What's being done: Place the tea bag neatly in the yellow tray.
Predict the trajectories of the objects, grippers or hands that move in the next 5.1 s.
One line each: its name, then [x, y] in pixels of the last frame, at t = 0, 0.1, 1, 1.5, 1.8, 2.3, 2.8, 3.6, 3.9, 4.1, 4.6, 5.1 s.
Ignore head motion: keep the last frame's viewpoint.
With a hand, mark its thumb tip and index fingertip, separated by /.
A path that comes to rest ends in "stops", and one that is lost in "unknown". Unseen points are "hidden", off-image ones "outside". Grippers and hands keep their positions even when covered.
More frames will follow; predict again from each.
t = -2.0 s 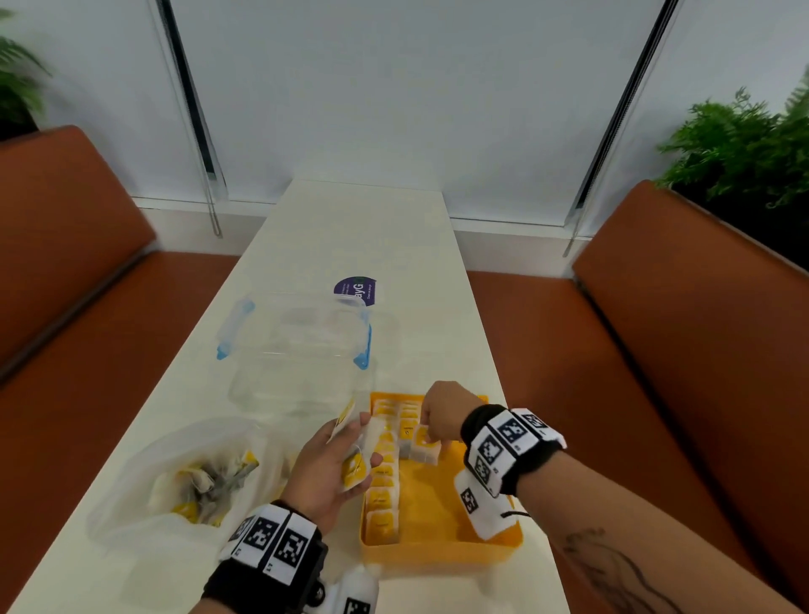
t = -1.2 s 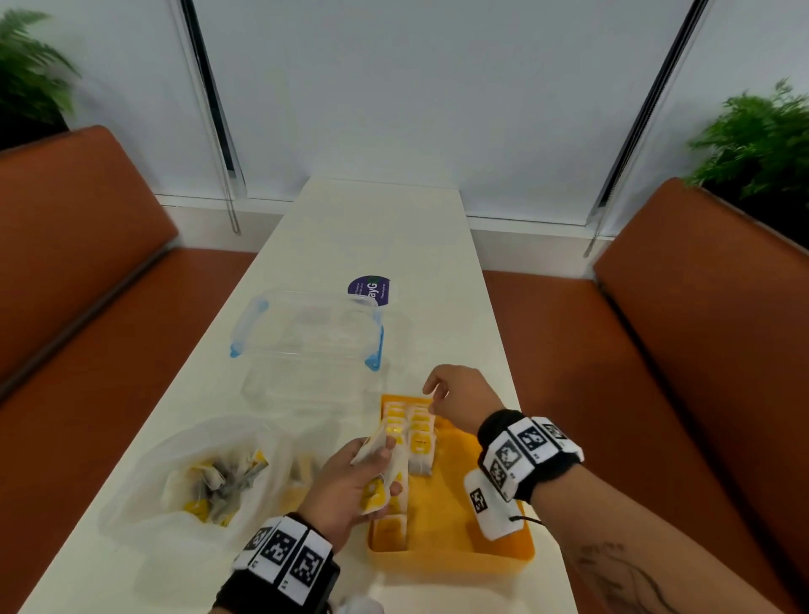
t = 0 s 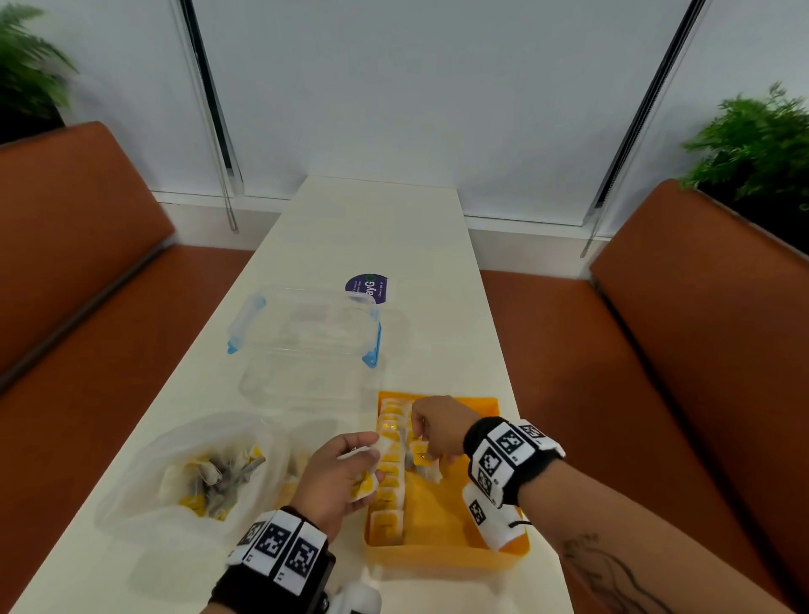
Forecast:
bunch of yellow-tagged tea bags: [364, 476] [364, 479] [368, 474] [372, 472] [384, 464] [387, 454] hidden hidden hidden hidden hidden hidden
yellow-tagged tea bag: hidden hidden hidden hidden hidden [416, 426] [433, 448] [421, 478] [424, 484] stops
yellow-tagged tea bag: hidden hidden hidden hidden hidden hidden [375, 453] [379, 467] [410, 456] [416, 464] [426, 442] [424, 424]
left hand: [379, 449]/[383, 437] [377, 450]/[382, 438] [374, 453]/[378, 441] [379, 450]/[383, 438] [388, 456]/[386, 424] [400, 453]/[400, 437] [367, 443]/[358, 436] [379, 466]/[390, 465] [409, 464]/[411, 452] [417, 472]/[419, 452] [411, 455]/[418, 452] [419, 433]/[408, 411]
right hand: [432, 452]/[419, 435] [431, 441]/[418, 434] [432, 447]/[433, 437] [434, 469]/[414, 462] [414, 414]/[418, 419] [420, 429]/[420, 415] [449, 441]/[429, 433] [413, 455]/[424, 449] [431, 472]/[432, 464] [426, 485]/[430, 472] [424, 425]/[431, 443] [433, 435]/[434, 418]

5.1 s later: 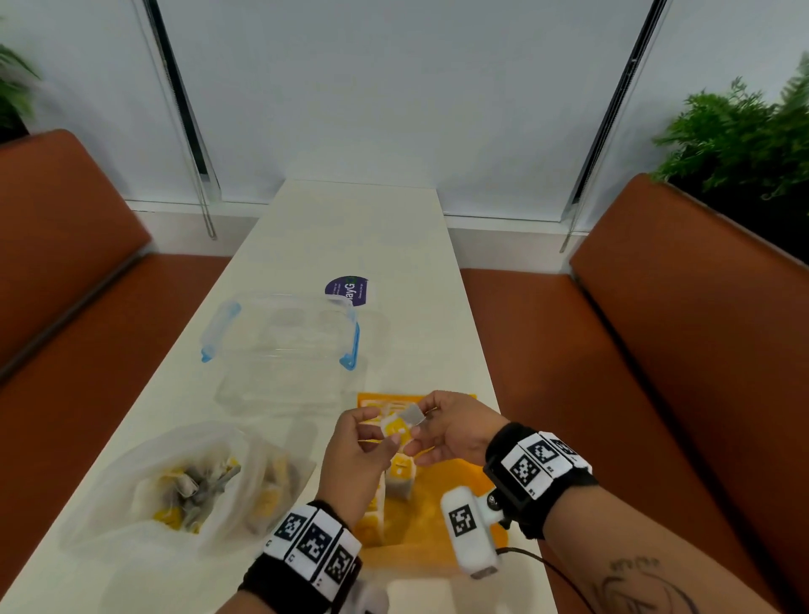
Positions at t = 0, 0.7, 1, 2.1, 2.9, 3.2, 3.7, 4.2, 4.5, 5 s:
translucent plastic bag of tea bags: [174, 491] [174, 491] [174, 491] [174, 491] [175, 476] [178, 475] [174, 469] [169, 478] [152, 490] [152, 490]
yellow-tagged tea bag: [401, 424] [401, 482] [401, 487] [396, 481] stops
bunch of yellow-tagged tea bags: hidden hidden hidden hidden hidden hidden hidden [160, 459] [166, 438] [300, 415]
left hand: [395, 433]/[383, 411] [369, 432]/[373, 407] [349, 451]/[353, 428] [340, 470]/[345, 454] [118, 506]/[109, 499] [106, 516]/[108, 494] [108, 496]/[108, 484] [121, 483]/[127, 458] [120, 413]/[95, 381] [279, 393]/[323, 390]
right hand: [410, 435]/[410, 417] [413, 478]/[415, 477] [415, 465]/[418, 473] [421, 487]/[415, 494] [158, 508]/[176, 494] [151, 511]/[172, 486] [150, 510]/[160, 500] [185, 468]/[146, 464] [180, 449]/[186, 424] [293, 440]/[278, 379]

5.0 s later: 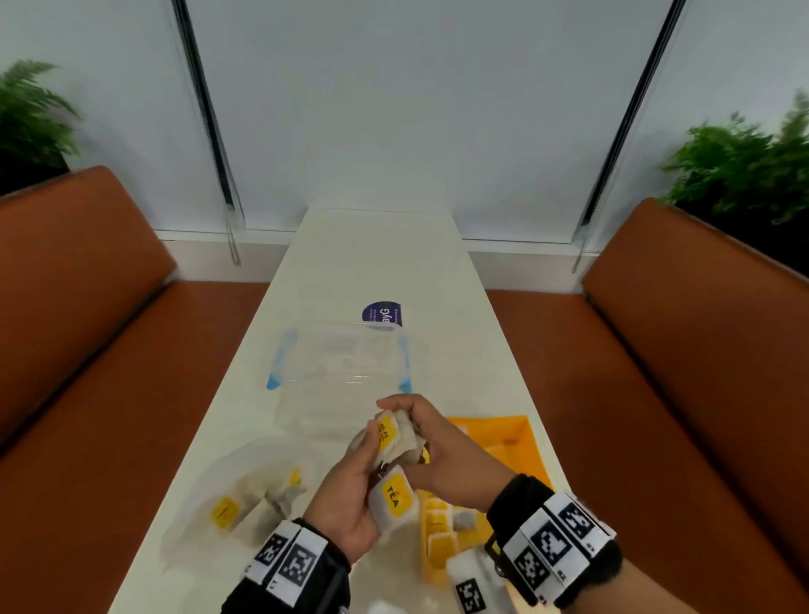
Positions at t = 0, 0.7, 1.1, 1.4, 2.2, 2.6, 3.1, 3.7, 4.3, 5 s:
bunch of yellow-tagged tea bags: [393, 439] [407, 440] [393, 458] [408, 483] [437, 481] [445, 489] [425, 491] [410, 475] [408, 484] [436, 488]
yellow-tagged tea bag: [394, 496] [428, 487] [498, 491] [471, 521] [480, 521] [480, 521] [480, 521] [480, 521] hidden hidden
yellow-tagged tea bag: hidden hidden hidden hidden hidden [442, 477] [458, 478] [488, 534] [470, 532] [470, 519]
left hand: [373, 419]/[402, 415] [425, 422]/[424, 419] [386, 446]/[396, 440] [407, 465]/[414, 461] [428, 467]/[440, 464] [441, 464]/[442, 452] [420, 461]/[430, 459] [399, 462]/[388, 456] [399, 469]/[388, 461] [421, 457]/[433, 459]
right hand: [392, 463]/[377, 406] [419, 498]/[437, 471] [506, 484]/[499, 480] [479, 515]/[475, 510] [450, 437]/[450, 437] [436, 472]/[449, 466] [451, 462]/[456, 458] [483, 522]/[481, 517] [490, 527]/[487, 532] [471, 466]/[437, 454]

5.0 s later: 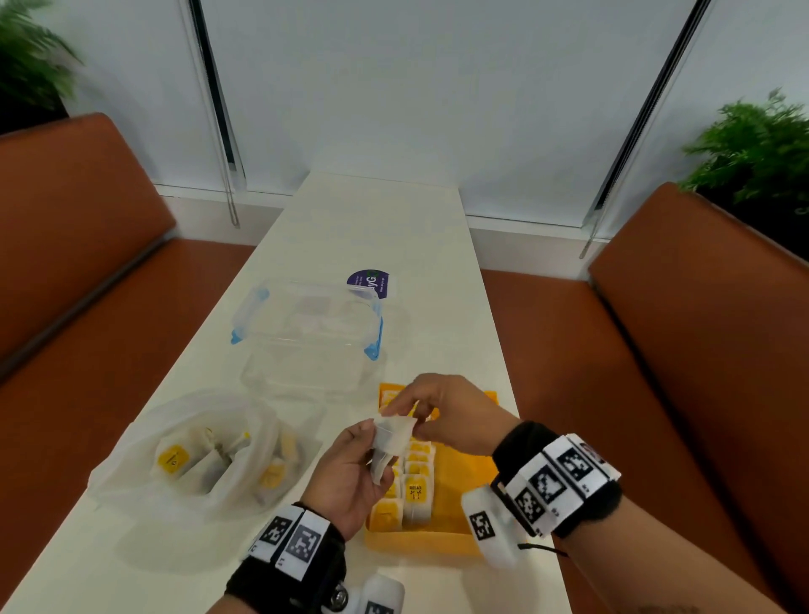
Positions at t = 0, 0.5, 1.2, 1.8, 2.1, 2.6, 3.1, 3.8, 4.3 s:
bunch of yellow-tagged tea bags: [382, 453] [364, 460] [359, 464] [384, 452] [399, 449] [384, 432] hidden hidden hidden
yellow-tagged tea bag: [394, 433] [420, 424] [418, 512] stops
yellow-tagged tea bag: hidden hidden hidden hidden hidden [400, 442] [473, 388] [444, 418] [447, 412]
yellow-tagged tea bag: hidden hidden hidden hidden hidden hidden [382, 439] [397, 436] [411, 440]
left hand: [371, 420]/[382, 423] [357, 431]/[359, 433] [353, 439]/[356, 436] [377, 432]/[376, 412] [382, 428]/[383, 416] [388, 425]/[382, 413] [387, 451]/[384, 419] [399, 430]/[411, 434] [414, 436]/[423, 443]
right hand: [418, 433]/[383, 418] [424, 420]/[434, 419] [419, 506]/[435, 506] [395, 444]/[400, 422] [417, 438]/[412, 433] [399, 449]/[385, 435] [486, 379]/[484, 379] [448, 398]/[448, 403] [462, 393]/[462, 387]

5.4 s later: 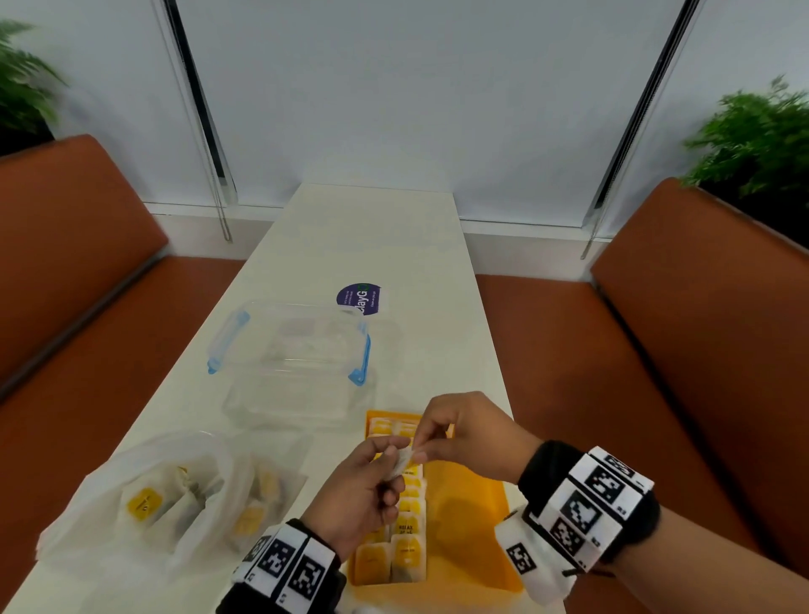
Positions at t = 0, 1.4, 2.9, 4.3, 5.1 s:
translucent plastic bag of tea bags: [169, 503] [169, 503] [151, 502] [164, 509] [171, 499]
yellow-tagged tea bag: [401, 460] [435, 447] [434, 439] stops
left hand: [397, 447]/[411, 445] [393, 471]/[404, 478] [98, 513]/[71, 514] [104, 499]/[95, 496] [120, 499]/[118, 474]
right hand: [410, 454]/[412, 450] [451, 446]/[460, 453] [160, 515]/[166, 509] [163, 502]/[179, 492] [166, 478]/[186, 461]

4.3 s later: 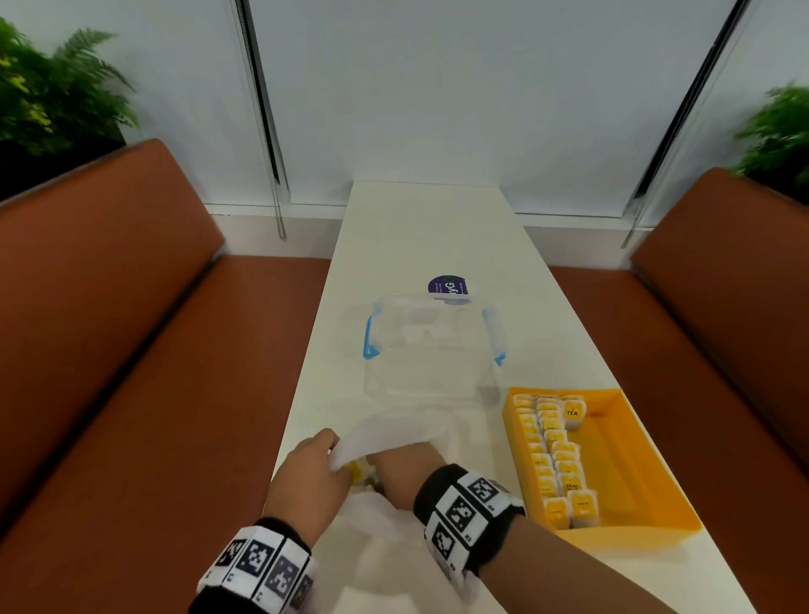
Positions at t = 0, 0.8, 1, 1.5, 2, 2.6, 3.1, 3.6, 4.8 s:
translucent plastic bag of tea bags: [386, 471] [388, 463] [410, 463] stops
bunch of yellow-tagged tea bags: hidden [409, 432] [422, 401] [519, 409] [547, 414] [536, 399] [523, 404] [539, 419] [548, 423]
yellow-tagged tea bag: hidden hidden hidden hidden [572, 447] [583, 446] [629, 433] [582, 421] hidden
left hand: [341, 463]/[339, 459] [343, 465]/[330, 444] [355, 393]/[339, 372] [546, 396]/[545, 384] [549, 392]/[556, 381] [546, 383]/[545, 375] [528, 390]/[537, 383] [546, 408]/[545, 397] [554, 406]/[559, 398]
right hand: [375, 467]/[376, 460] [398, 443]/[418, 428] [429, 404]/[453, 387] [510, 413]/[512, 412] [565, 414]/[571, 369] [576, 451]/[594, 420] [622, 431]/[616, 421] [594, 409]/[582, 404] [571, 444]/[570, 425]

